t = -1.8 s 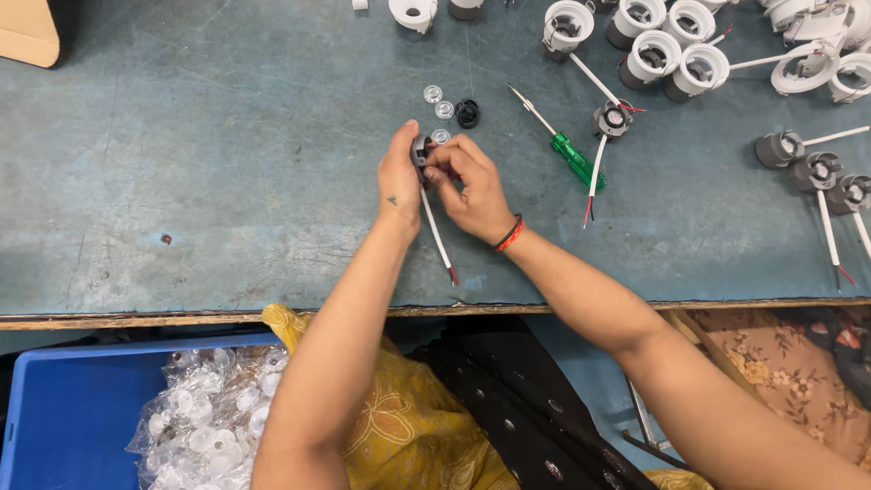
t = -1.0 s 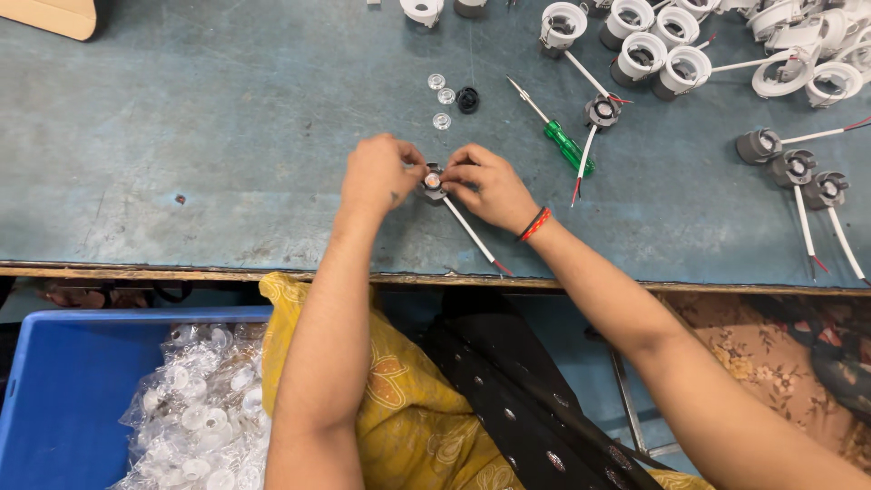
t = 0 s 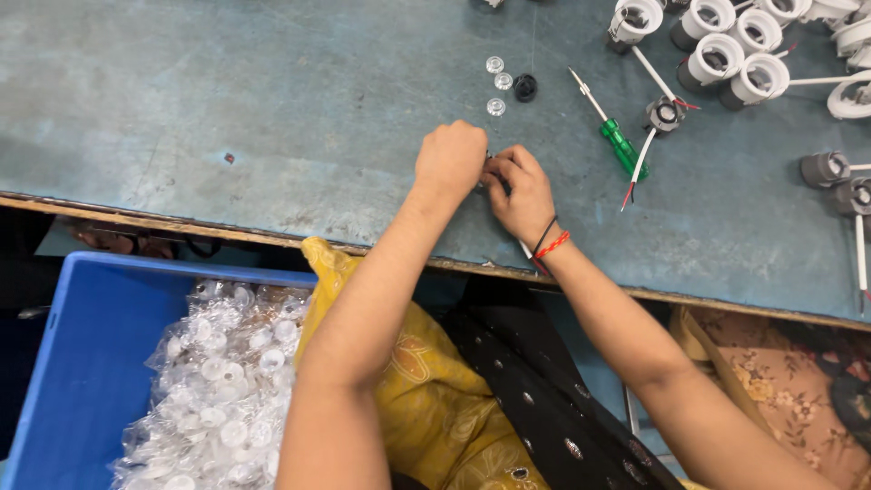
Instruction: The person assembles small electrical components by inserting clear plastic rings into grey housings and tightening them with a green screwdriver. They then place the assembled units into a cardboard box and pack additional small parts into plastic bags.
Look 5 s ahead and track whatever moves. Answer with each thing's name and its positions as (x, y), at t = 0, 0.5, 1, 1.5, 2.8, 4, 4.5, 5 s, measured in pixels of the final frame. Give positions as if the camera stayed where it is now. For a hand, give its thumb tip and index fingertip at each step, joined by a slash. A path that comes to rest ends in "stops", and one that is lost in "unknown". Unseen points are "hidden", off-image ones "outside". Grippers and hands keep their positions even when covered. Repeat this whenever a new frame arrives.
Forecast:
grey housing with white cable: (486, 173) (480, 175) (483, 174) (480, 167) (396, 51) (422, 79) (466, 82) (500, 85)
green-handled screwdriver: (611, 129) (611, 129) (611, 129) (611, 129) (514, 115) (475, 166) stops
left hand: (472, 153)/(468, 148) (481, 162)/(475, 150) (485, 162)/(487, 140) (474, 156)/(470, 126) (361, 48)/(385, 8) (393, 31)/(424, 44) (444, 32)/(463, 47) (490, 50)/(499, 64)
right hand: (487, 176)/(487, 170) (485, 177)/(489, 172) (484, 176)/(506, 171) (496, 165)/(498, 155) (512, 133)/(500, 124) (471, 181)/(471, 158) stops

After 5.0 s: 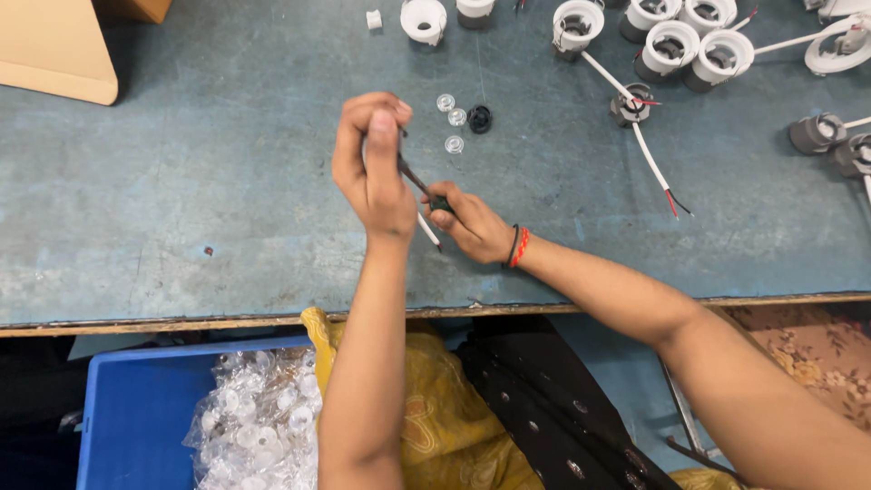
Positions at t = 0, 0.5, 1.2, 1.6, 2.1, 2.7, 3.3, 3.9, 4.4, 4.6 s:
grey housing with white cable: (400, 147) (346, 155) (355, 173) (352, 156) (357, 151) (388, 133) (391, 138) (408, 155) (374, 176) (376, 171)
green-handled screwdriver: (433, 199) (462, 207) (506, 204) (434, 221) (434, 217) (433, 204) (430, 202) (439, 210) (502, 176) (474, 182)
left hand: (376, 123)/(395, 128) (302, 122)/(339, 128) (324, 132)/(353, 140) (317, 121)/(344, 122) (329, 118)/(355, 121) (366, 101)/(389, 109) (372, 103)/(394, 112) (380, 115)/(405, 122) (341, 138)/(369, 146) (345, 135)/(374, 142)
right hand: (435, 217)/(427, 197) (451, 225)/(451, 204) (482, 211)/(479, 205) (431, 228)/(430, 220) (426, 222)/(429, 213) (431, 210)/(429, 212) (428, 207)/(424, 210) (437, 213)/(433, 212) (505, 171)/(484, 175) (474, 190)/(468, 185)

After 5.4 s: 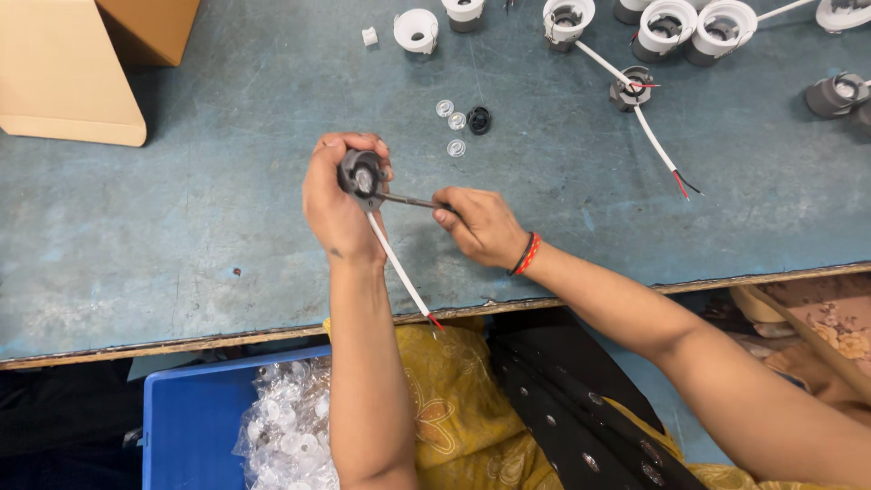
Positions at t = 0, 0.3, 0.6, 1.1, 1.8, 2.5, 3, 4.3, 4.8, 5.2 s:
grey housing with white cable: (362, 178) (394, 183) (389, 178) (357, 194) (384, 211) (374, 179) (461, 166) (732, 114) stops
grey housing with white cable: (631, 87) (631, 87) (631, 87) (631, 87) (631, 87) (631, 87) (631, 87) (410, 182) (321, 190) (318, 190)
green-handled screwdriver: (441, 206) (435, 214) (434, 219) (456, 205) (462, 201) (463, 196) (515, 177) (473, 179) (433, 195) (429, 193)
left hand: (336, 147)/(364, 152) (370, 149)/(396, 154) (370, 141)/(396, 150) (328, 161)/(358, 168) (356, 170)/(387, 183) (343, 151)/(374, 151) (414, 148)/(437, 141) (368, 132)/(390, 139) (264, 153)/(297, 168) (265, 157)/(295, 167)
right hand: (439, 216)/(441, 208) (435, 222)/(433, 217) (433, 225)/(431, 220) (447, 218)/(445, 206) (450, 211)/(445, 204) (448, 203)/(444, 198) (496, 188)/(495, 183) (446, 205)/(453, 190) (410, 208)/(413, 200) (403, 207)/(409, 196)

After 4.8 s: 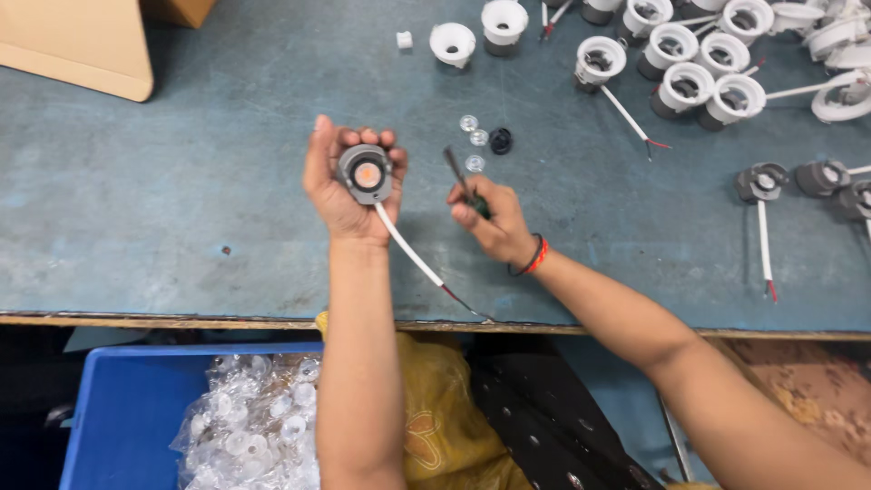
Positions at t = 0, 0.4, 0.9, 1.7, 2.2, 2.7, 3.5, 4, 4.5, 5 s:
grey housing with white cable: (365, 173) (365, 171) (360, 171) (422, 168) (441, 164) (447, 167) (379, 160) (388, 163) (387, 166) (427, 170)
green-handled screwdriver: (474, 200) (463, 197) (439, 221) (446, 220) (451, 215) (457, 224) (456, 201) (457, 215) (453, 217) (450, 218)
left hand: (317, 122)/(349, 145) (316, 126)/(347, 143) (311, 125)/(343, 142) (411, 117)/(413, 145) (449, 115)/(443, 148) (484, 127)/(459, 159) (344, 119)/(376, 122) (354, 122)/(389, 125) (353, 121)/(387, 142) (408, 132)/(424, 139)
right hand: (449, 209)/(450, 201) (435, 206)/(441, 196) (430, 226)/(429, 219) (430, 223)/(441, 226) (433, 219)/(448, 229) (435, 225)/(433, 227) (436, 212)/(449, 213) (435, 225)/(452, 219) (432, 226)/(451, 217) (425, 219)/(442, 215)

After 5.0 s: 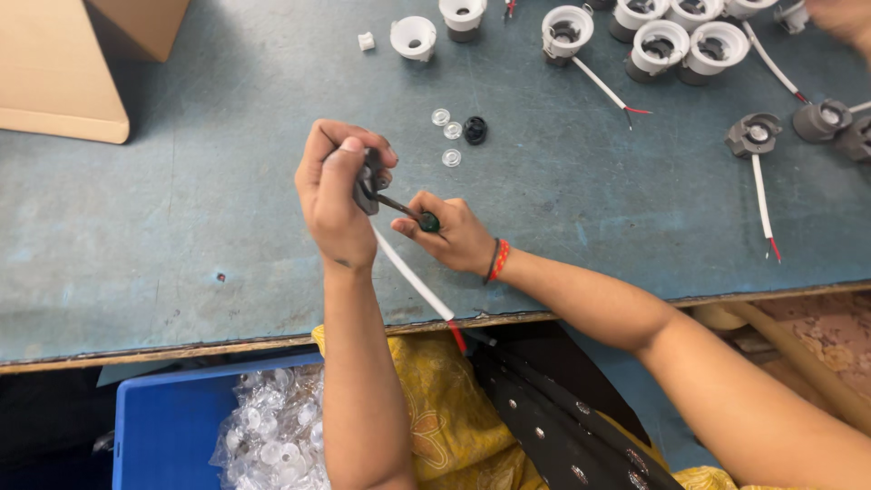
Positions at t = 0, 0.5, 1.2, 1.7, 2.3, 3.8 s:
grey housing with white cable: (367, 180) (376, 180) (500, 170) (706, 127) (721, 138) (721, 138)
green-handled screwdriver: (422, 219) (425, 222) (527, 177) (722, 122) (411, 179) (343, 152)
white conical light casing: (412, 38) (412, 38) (412, 38) (412, 38) (412, 38) outside
white light casing with grey base: (461, 16) (461, 16) (461, 16) (461, 16) (461, 16) outside
left hand: (345, 145)/(364, 148) (370, 144)/(382, 147) (501, 156)/(502, 143) (576, 201)/(559, 182) (397, 141)/(413, 133) (308, 134)/(330, 123)
right hand: (395, 224)/(415, 217) (397, 225)/(421, 225) (499, 195)/(496, 170) (682, 139)/(723, 105) (422, 184)/(412, 166) (460, 5)/outside

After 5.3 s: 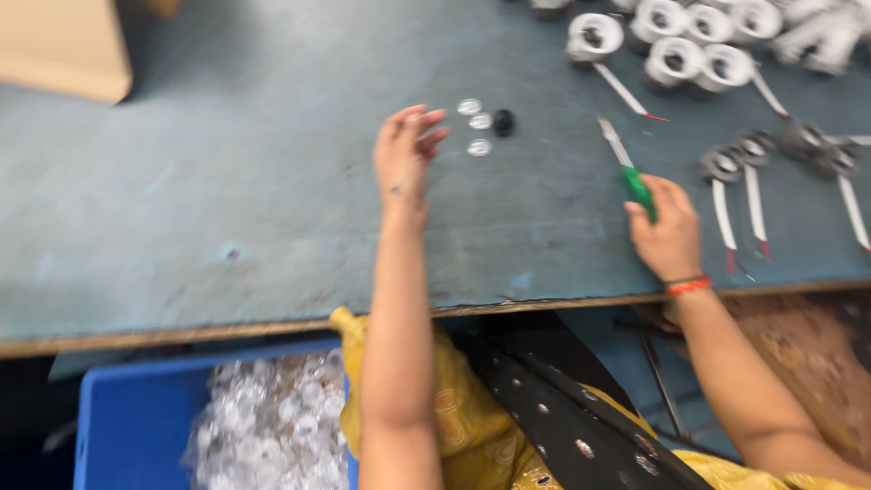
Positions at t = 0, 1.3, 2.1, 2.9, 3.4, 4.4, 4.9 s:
grey housing with white cable: (721, 163) (431, 177) (433, 183) (439, 184) (445, 194) (441, 187) (443, 180)
left hand: (413, 114)/(421, 106) (401, 143)/(441, 154) (405, 153)/(436, 157) (407, 151)/(431, 149) (456, 192)/(447, 158) (441, 181)/(436, 158) (447, 172)/(441, 160)
right hand: (633, 205)/(644, 180) (446, 190)/(439, 160) (448, 194)/(453, 185) (455, 201)/(458, 154) (460, 182)/(452, 170) (456, 198)/(443, 167) (457, 193)/(448, 165)

